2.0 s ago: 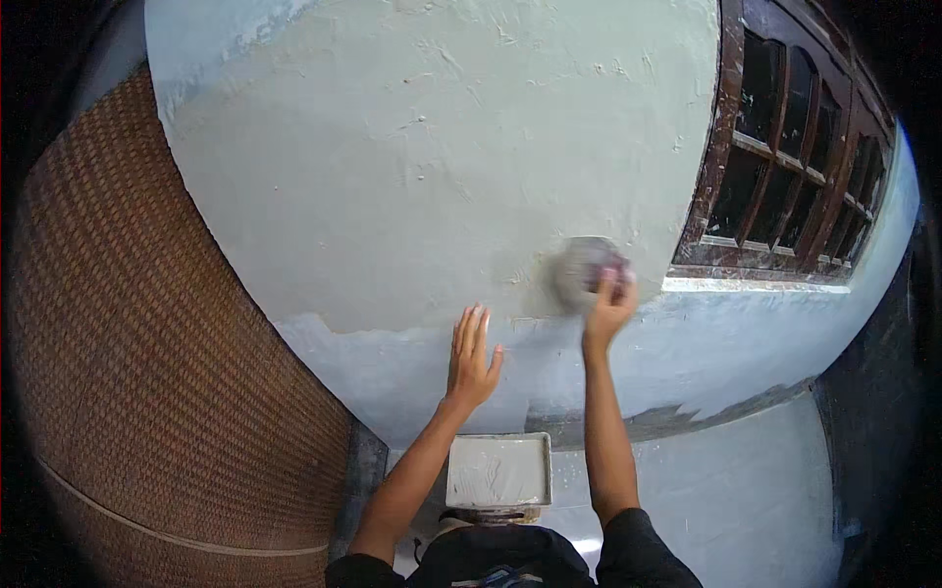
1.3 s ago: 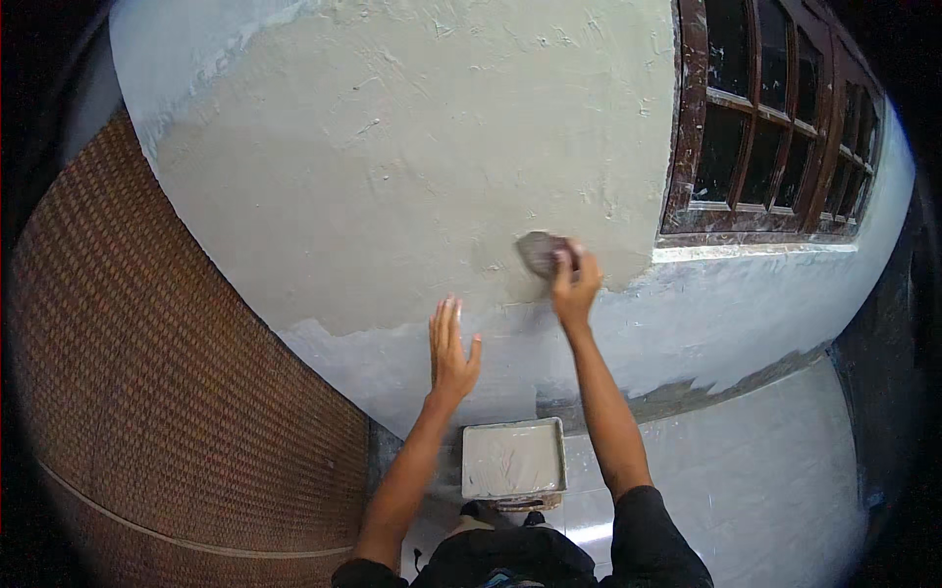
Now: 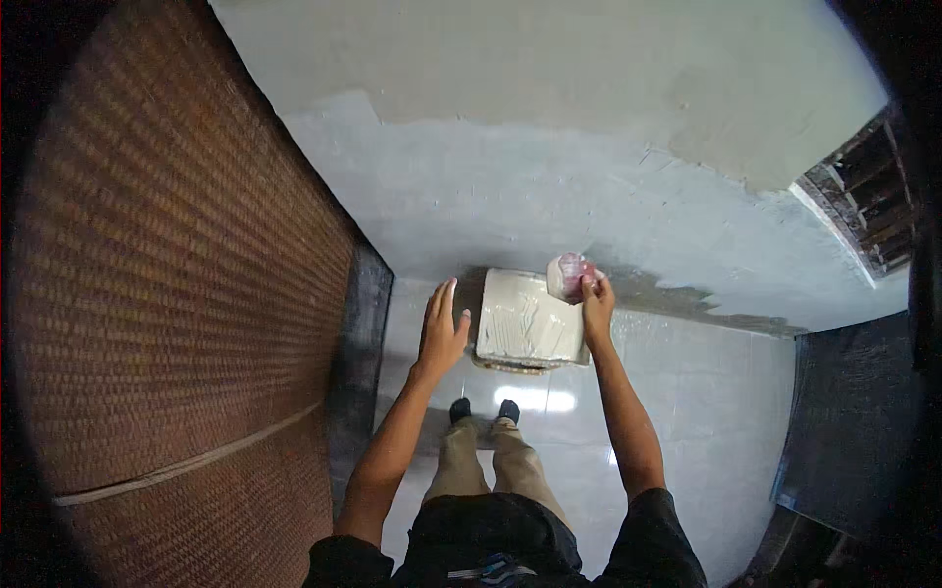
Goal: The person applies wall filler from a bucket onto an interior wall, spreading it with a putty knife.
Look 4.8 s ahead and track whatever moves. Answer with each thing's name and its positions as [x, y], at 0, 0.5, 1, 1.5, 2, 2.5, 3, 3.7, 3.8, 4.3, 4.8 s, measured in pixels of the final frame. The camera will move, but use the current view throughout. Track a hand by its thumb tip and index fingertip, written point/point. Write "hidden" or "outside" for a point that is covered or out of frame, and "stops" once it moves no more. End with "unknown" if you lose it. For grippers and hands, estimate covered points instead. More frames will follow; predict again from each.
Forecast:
small plastic putty scraper: [570, 276] [545, 339] [537, 349] [534, 350] [536, 349] [539, 353] [562, 328] [664, 180] [669, 167] [649, 131] [635, 145]
left hand: [464, 313]/[451, 279] [473, 367]/[462, 345] [481, 372]/[467, 354] [481, 375]/[468, 357] [471, 384]/[457, 367] [458, 387]/[445, 371] [469, 357]/[458, 335] [549, 172]/[541, 125] [560, 153]/[553, 106] [579, 124]/[574, 75] [587, 123]/[589, 80]
right hand: [586, 275]/[586, 269] [551, 336]/[549, 331] [546, 348]/[541, 344] [545, 348]/[539, 345] [539, 343]/[534, 341] [544, 343]/[542, 344] [571, 319]/[561, 318] [661, 203]/[656, 193] [655, 188]/[652, 181] [627, 151]/[652, 133] [618, 164]/[636, 148]

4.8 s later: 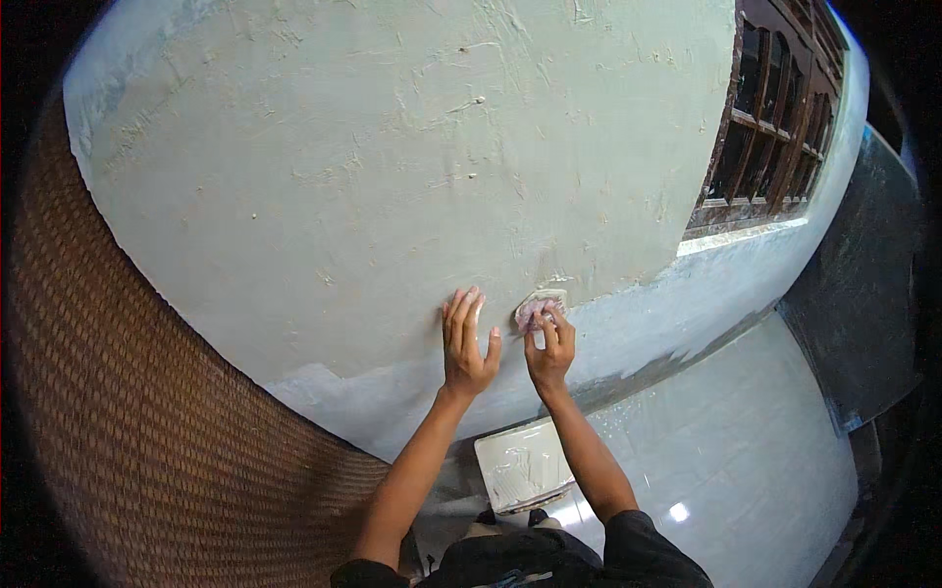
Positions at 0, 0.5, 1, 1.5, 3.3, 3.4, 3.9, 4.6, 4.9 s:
small plastic putty scraper: [539, 309] [547, 334] [574, 287] [602, 265] [578, 284] [597, 280] [561, 290] stops
right hand: [533, 330]/[540, 313] [555, 355]/[549, 341] [588, 288]/[594, 278] [615, 266]/[621, 259] [591, 284]/[596, 275] [596, 285]/[599, 277] [574, 292]/[579, 278] stops

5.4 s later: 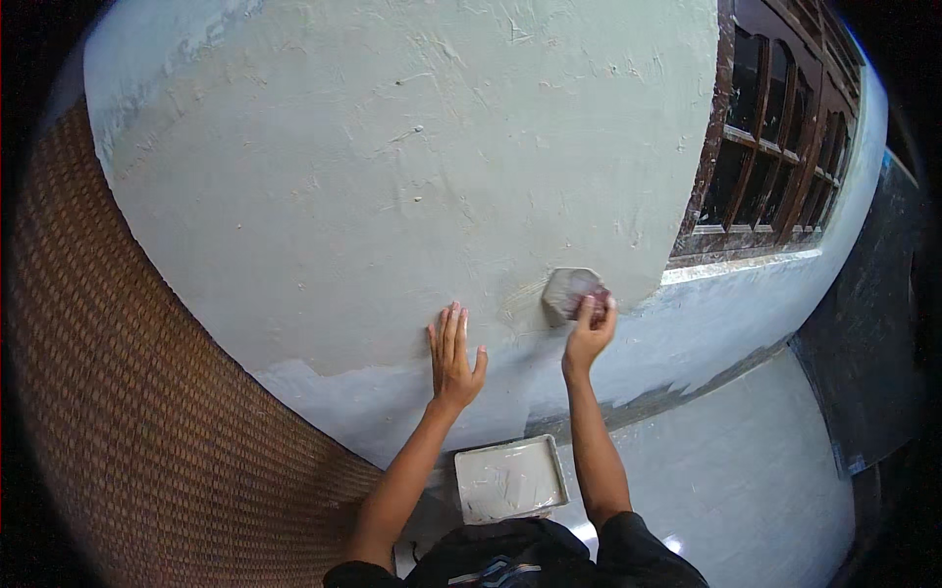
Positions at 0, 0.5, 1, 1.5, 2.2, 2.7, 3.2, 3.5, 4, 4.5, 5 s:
small plastic putty scraper: [574, 294] [529, 307] [575, 301] [534, 310] [524, 320] [537, 315] [578, 308] [541, 317] [589, 309] [614, 310] [551, 302]
right hand: [578, 297]/[587, 288] [545, 308]/[552, 298] [586, 303]/[593, 296] [549, 311]/[559, 298] [541, 323]/[546, 313] [552, 317]/[559, 308] [584, 308]/[589, 302] [561, 318]/[568, 310] [601, 311]/[606, 305] [622, 315]/[628, 309] [566, 305]/[573, 294]

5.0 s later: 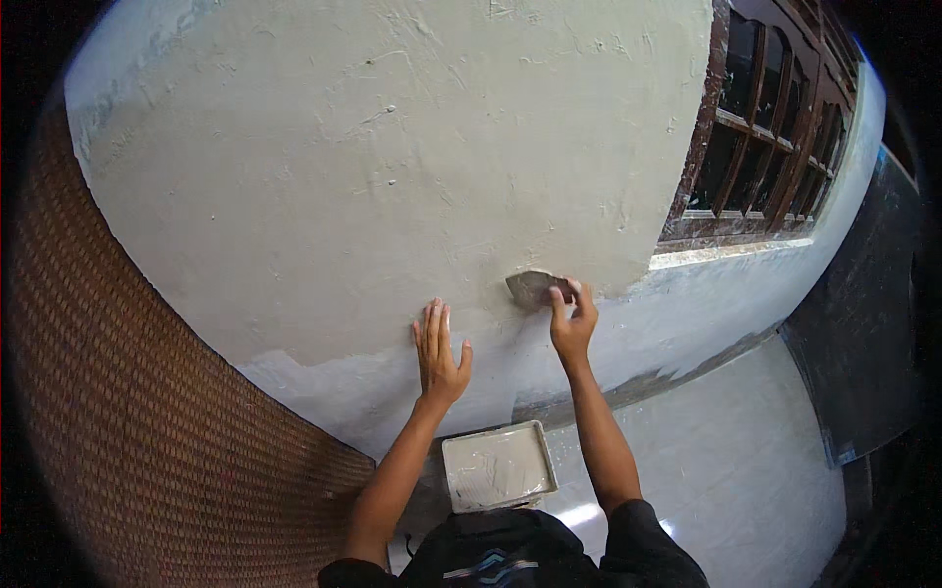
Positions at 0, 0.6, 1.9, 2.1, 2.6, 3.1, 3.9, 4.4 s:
small plastic putty scraper: [537, 288] [569, 272] [565, 287] [529, 290] [528, 293] [512, 302] [640, 280] [517, 405]
right hand: [553, 292]/[559, 280] [586, 270]/[593, 261] [580, 290]/[589, 280] [544, 290]/[549, 282] [544, 292]/[547, 284] [535, 303]/[539, 294] [652, 283]/[658, 281] [531, 405]/[535, 396]

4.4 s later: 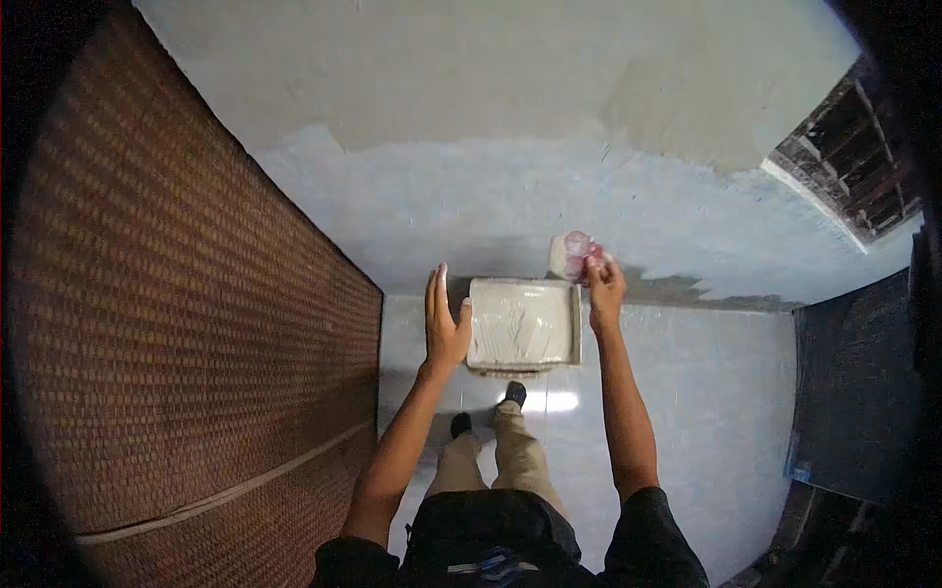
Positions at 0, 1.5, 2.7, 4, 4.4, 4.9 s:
small plastic putty scraper: [575, 256] [510, 354] [568, 295] [600, 148] [585, 175] [634, 176]
left hand: [464, 302]/[441, 267] [477, 398]/[460, 380] [471, 317]/[455, 288] [528, 163]/[515, 116] [534, 164]/[528, 117] [559, 163]/[556, 117]
right hand: [592, 260]/[597, 252] [516, 353]/[511, 349] [580, 303]/[574, 289] [578, 167]/[601, 152] [570, 192]/[589, 177] [645, 190]/[651, 180]

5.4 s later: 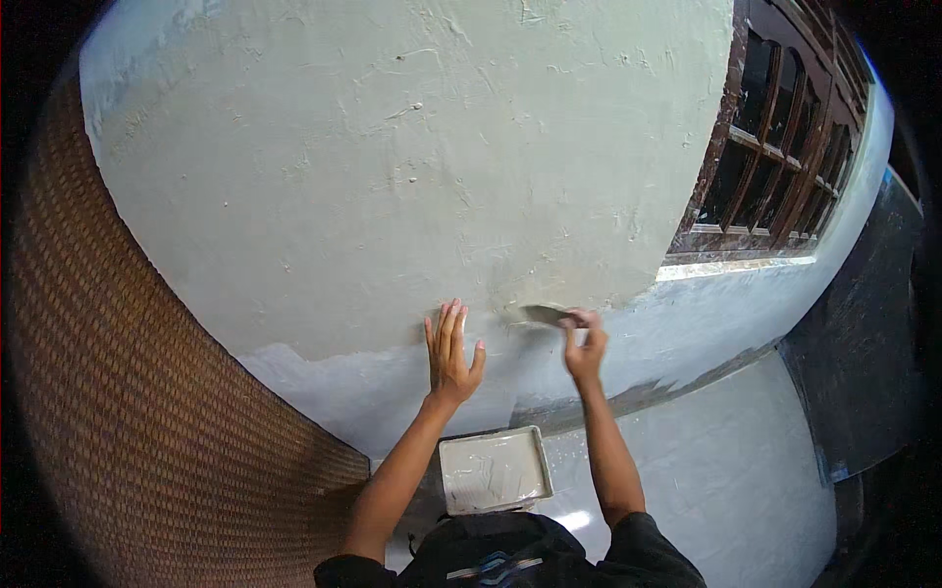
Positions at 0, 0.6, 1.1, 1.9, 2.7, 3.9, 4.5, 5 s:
small plastic putty scraper: [551, 316] [536, 314] [534, 308] [592, 308] [620, 291] [582, 302] [558, 317] [543, 303]
right hand: [565, 323]/[569, 315] [547, 322]/[551, 315] [547, 314]/[552, 303] [602, 314]/[609, 307] [627, 298]/[632, 292] [594, 307]/[598, 299] [572, 321]/[577, 313] [558, 308]/[565, 296]

